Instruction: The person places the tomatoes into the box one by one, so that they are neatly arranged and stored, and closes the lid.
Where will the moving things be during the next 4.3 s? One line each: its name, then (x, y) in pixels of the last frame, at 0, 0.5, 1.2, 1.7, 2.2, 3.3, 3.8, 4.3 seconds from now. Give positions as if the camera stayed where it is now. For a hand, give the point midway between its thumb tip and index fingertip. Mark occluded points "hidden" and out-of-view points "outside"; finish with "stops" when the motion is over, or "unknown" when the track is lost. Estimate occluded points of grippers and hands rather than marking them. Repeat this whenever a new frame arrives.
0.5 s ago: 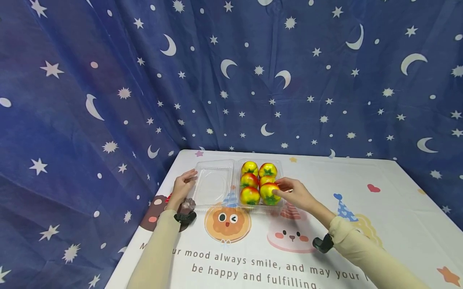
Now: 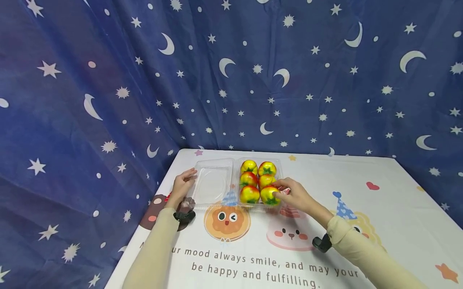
clear plastic hinged box lid: (213, 183) (213, 183) (212, 181) (212, 177) (212, 175) (216, 167) (223, 165) (229, 164)
left hand: (195, 175) (195, 175) (193, 171) (193, 163) (194, 158) (198, 145) (211, 149) (217, 150)
right hand: (272, 189) (273, 192) (278, 187) (281, 188) (282, 187) stops

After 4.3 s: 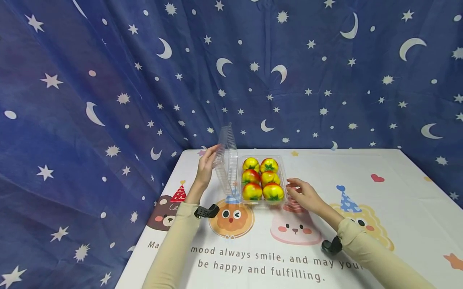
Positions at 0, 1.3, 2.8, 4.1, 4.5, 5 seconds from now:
clear plastic hinged box lid: (229, 162) (242, 163) (257, 166) (261, 170) stops
left hand: (217, 150) (239, 155) (259, 163) (266, 170) (268, 172) (270, 175)

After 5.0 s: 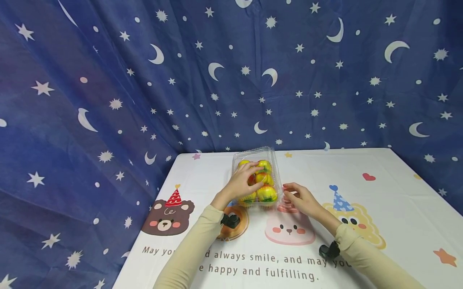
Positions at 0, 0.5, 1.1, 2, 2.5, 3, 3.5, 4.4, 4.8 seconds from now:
right hand: (283, 189) (282, 190) (280, 192) (280, 193) (280, 193) (280, 193) (280, 194) (282, 201) (280, 202)

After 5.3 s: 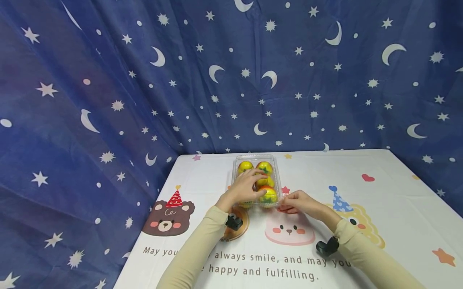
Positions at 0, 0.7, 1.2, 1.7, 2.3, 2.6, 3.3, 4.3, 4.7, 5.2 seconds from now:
right hand: (279, 204) (278, 204) (277, 204) (277, 204) (278, 204) (278, 204) (279, 203) (280, 175) (278, 170) (277, 164)

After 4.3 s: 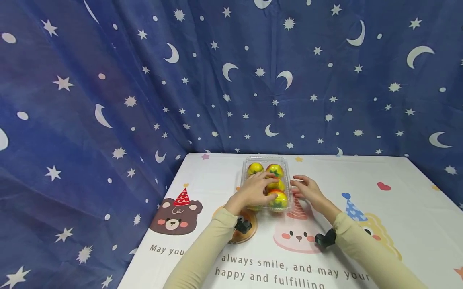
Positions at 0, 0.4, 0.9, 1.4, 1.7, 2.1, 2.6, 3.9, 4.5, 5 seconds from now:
right hand: (292, 179) (289, 173) (288, 167) (288, 166) (287, 165) stops

